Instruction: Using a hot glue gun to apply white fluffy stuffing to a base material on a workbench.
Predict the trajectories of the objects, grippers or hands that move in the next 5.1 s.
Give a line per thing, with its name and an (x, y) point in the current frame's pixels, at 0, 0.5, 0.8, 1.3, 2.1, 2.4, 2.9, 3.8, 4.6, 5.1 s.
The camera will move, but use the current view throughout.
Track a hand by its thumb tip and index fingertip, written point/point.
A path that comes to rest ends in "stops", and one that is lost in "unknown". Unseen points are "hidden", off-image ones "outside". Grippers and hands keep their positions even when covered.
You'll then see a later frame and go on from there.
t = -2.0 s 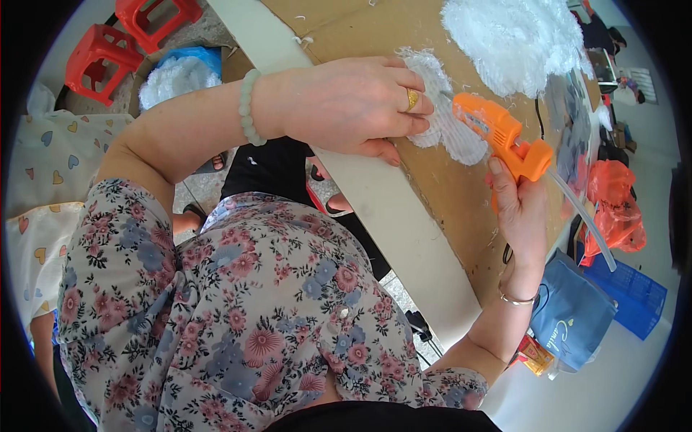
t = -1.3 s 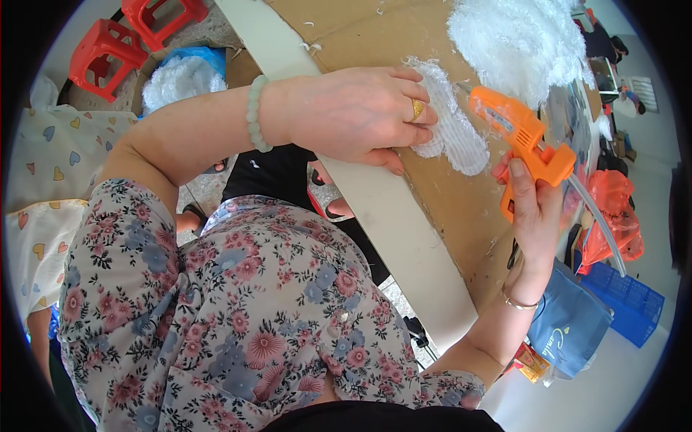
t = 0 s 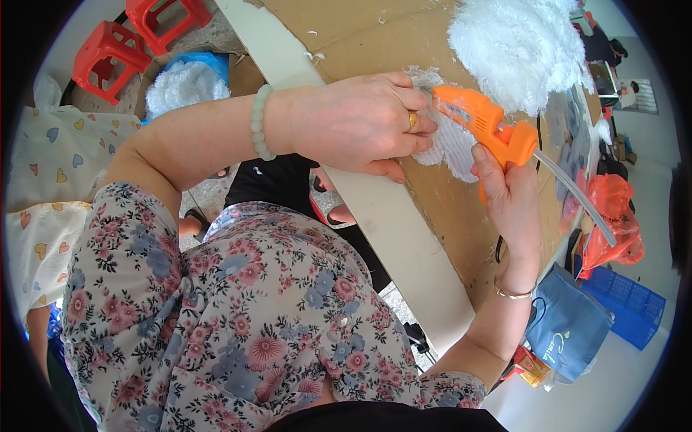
orange hot glue gun: (487, 125) (540, 151) (532, 161) (523, 165) (509, 160) (510, 156) (511, 157) (515, 128) (514, 129) (504, 144)
white ribbed fur-edged fabric piece: (446, 136) (435, 117) (430, 115) (422, 114) (415, 122) (421, 122) (426, 123) (440, 140) (418, 112) (413, 107)
left hand: (393, 173)/(415, 147) (375, 160)/(408, 134) (373, 157)/(406, 134) (427, 63)/(431, 56) (410, 89)/(428, 82) (404, 115)/(427, 98) (419, 126)/(445, 97) (415, 140)/(431, 125) (425, 55)/(429, 42) (379, 53)/(391, 50)
right hand: (478, 146)/(481, 142) (534, 170)/(520, 162) (535, 173)/(511, 153) (525, 172)/(505, 153) (511, 164)/(492, 151) (509, 162)/(490, 147) (507, 162)/(491, 142) (503, 134)/(489, 114) (506, 137)/(489, 121) (491, 169)/(481, 144)

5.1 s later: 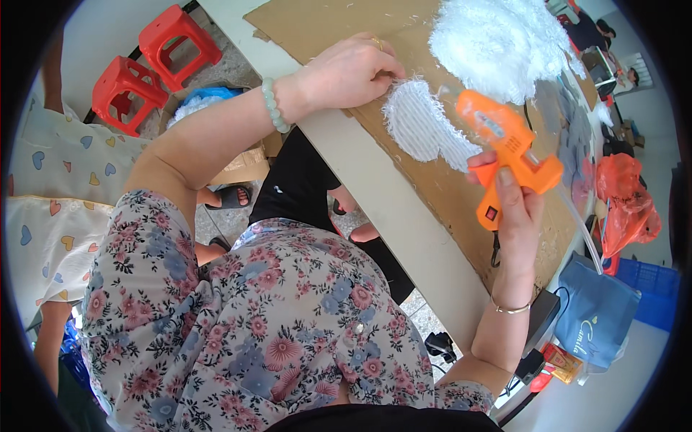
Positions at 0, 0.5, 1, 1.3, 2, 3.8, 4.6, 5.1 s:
orange hot glue gun: (510, 145) (474, 129) (466, 136) (466, 143) (518, 146) (518, 150) (499, 171) (490, 172)
left hand: (389, 77)/(399, 73) (390, 86)/(403, 80) (392, 87)/(402, 83) (391, 86)/(402, 80) (402, 97)/(408, 91) (392, 115)/(397, 107) (389, 119)/(411, 122) (387, 116)/(413, 119)
right hand: (502, 169)/(490, 149) (465, 147)/(459, 139) (458, 158)/(454, 155) (459, 163)/(455, 158) (520, 166)/(502, 157) (524, 161)/(501, 148) (497, 196)/(494, 170) (486, 196)/(485, 177)

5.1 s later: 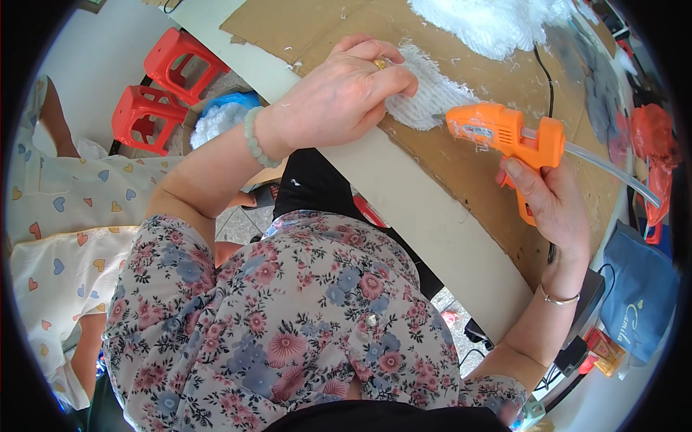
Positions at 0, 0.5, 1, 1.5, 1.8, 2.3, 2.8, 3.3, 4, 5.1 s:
orange hot glue gun: (509, 134) (499, 134) (485, 124) (474, 113) (541, 117) (540, 92) (532, 88) (526, 82) stops
white ribbed fur-edged fabric piece: (427, 92) (428, 90) (433, 87) (428, 76) (426, 94) (444, 92) (432, 90) (443, 89) (436, 81) (430, 75)
left hand: (378, 90)/(406, 88) (374, 85)/(408, 85) (386, 73)/(414, 75) (376, 64)/(411, 65) (371, 65)/(408, 68) (394, 122)/(410, 115) (393, 82)/(395, 77) (409, 92)/(409, 87) (392, 85)/(415, 89) (394, 67)/(400, 61)
right hand: (508, 164)/(506, 142) (497, 165)/(498, 148) (481, 155)/(483, 146) (472, 146)/(477, 133) (545, 147)/(529, 124) (553, 103)/(521, 90) (545, 96)/(511, 90) (534, 87)/(506, 78) (526, 83)/(500, 77) (539, 89)/(502, 81)

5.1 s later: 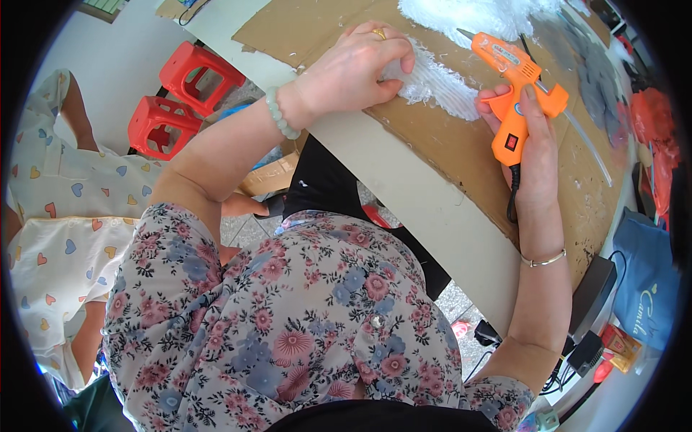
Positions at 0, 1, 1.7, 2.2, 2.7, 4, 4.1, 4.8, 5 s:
orange hot glue gun: (520, 80) (521, 82) (520, 81) (523, 83) (521, 83) (549, 164) stops
white ribbed fur-edged fabric piece: (430, 82) (427, 80) (427, 80) (431, 86) (428, 87) (461, 107) (460, 106) (467, 104) (467, 106)
left hand: (396, 76)/(402, 70) (386, 42)/(380, 38) (409, 38)/(413, 31) (400, 58)/(410, 57) (388, 40)/(416, 38) (446, 80)/(447, 82) (447, 82)/(447, 84) (434, 79)/(443, 78) (437, 80)/(452, 82)
right hand: (532, 86)/(498, 83) (534, 88)/(503, 81) (533, 88)/(502, 86) (536, 92)/(505, 89) (534, 92)/(506, 85) (551, 194)/(540, 172) (553, 199)/(542, 175) (546, 180)/(541, 161) (545, 185)/(540, 168)

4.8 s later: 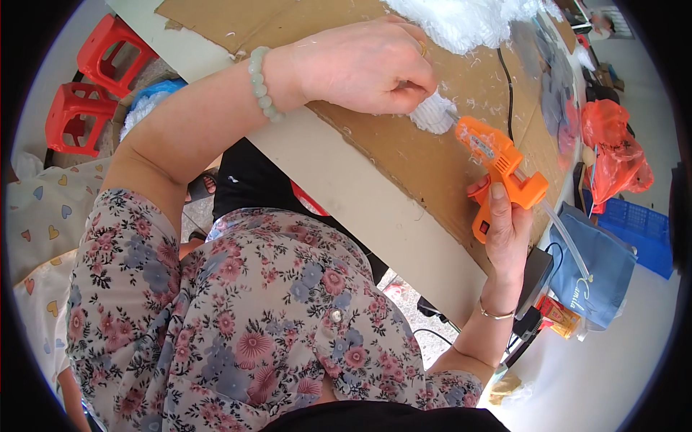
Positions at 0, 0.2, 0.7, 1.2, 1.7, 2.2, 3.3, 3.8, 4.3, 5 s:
orange hot glue gun: (502, 164) (500, 168) (496, 178) (488, 165) (491, 154) (551, 154) (518, 123) (510, 112) (496, 94) (496, 83)
white ribbed fur-edged fabric piece: (428, 111) (428, 113) (427, 111) (426, 110) (419, 107) (410, 99) (392, 92) (394, 93) (393, 94) (424, 86)
left hand: (411, 88)/(418, 88) (414, 89)/(425, 92) (415, 84)/(398, 79) (417, 83)/(409, 83) (425, 75)/(437, 78) (422, 70)/(431, 69) (426, 87)/(427, 89) (425, 92)/(429, 94) (415, 85)/(429, 91) (414, 100)/(414, 92)
right hand: (496, 183)/(488, 166) (495, 187)/(487, 171) (493, 198)/(484, 182) (482, 188)/(476, 173) (490, 177)/(482, 163) (567, 170)/(540, 159) (526, 123)/(505, 114) (506, 113)/(489, 100) (486, 97)/(470, 84) (487, 86)/(471, 73)

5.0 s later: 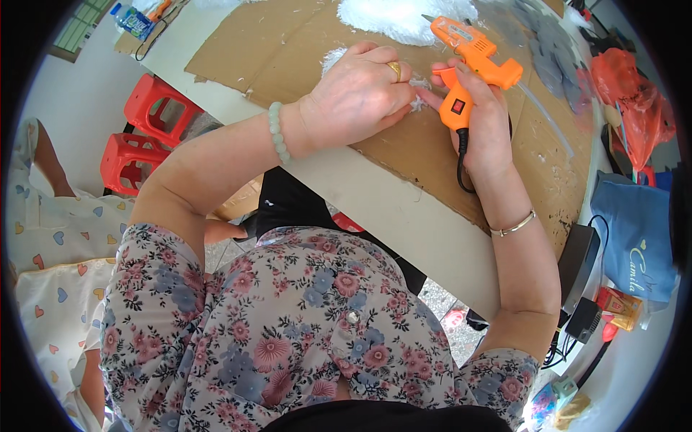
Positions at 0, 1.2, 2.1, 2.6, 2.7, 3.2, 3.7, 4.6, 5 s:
orange hot glue gun: (474, 58) (472, 54) (468, 52) (460, 52) (464, 56) (487, 55) (472, 58) (466, 52) (460, 50)
white ribbed fur-edged fabric piece: (413, 91) (408, 88) (402, 83) (388, 82) (404, 80) (409, 84) (409, 85) (415, 95) (418, 99)
left hand: (400, 108)/(396, 100) (386, 106)/(389, 99) (387, 84)/(389, 68) (386, 75)/(387, 63) (389, 96)/(393, 80) (392, 125)/(396, 102) (395, 126)/(396, 105) (399, 126)/(401, 103) (399, 120)/(401, 98)
right hand: (465, 65)/(447, 59) (463, 63)/(446, 59) (461, 63)/(438, 56) (455, 66)/(434, 62) (458, 68)/(438, 65) (477, 65)/(462, 60) (466, 71)/(450, 63) (456, 69)/(445, 61) (447, 69)/(435, 61)

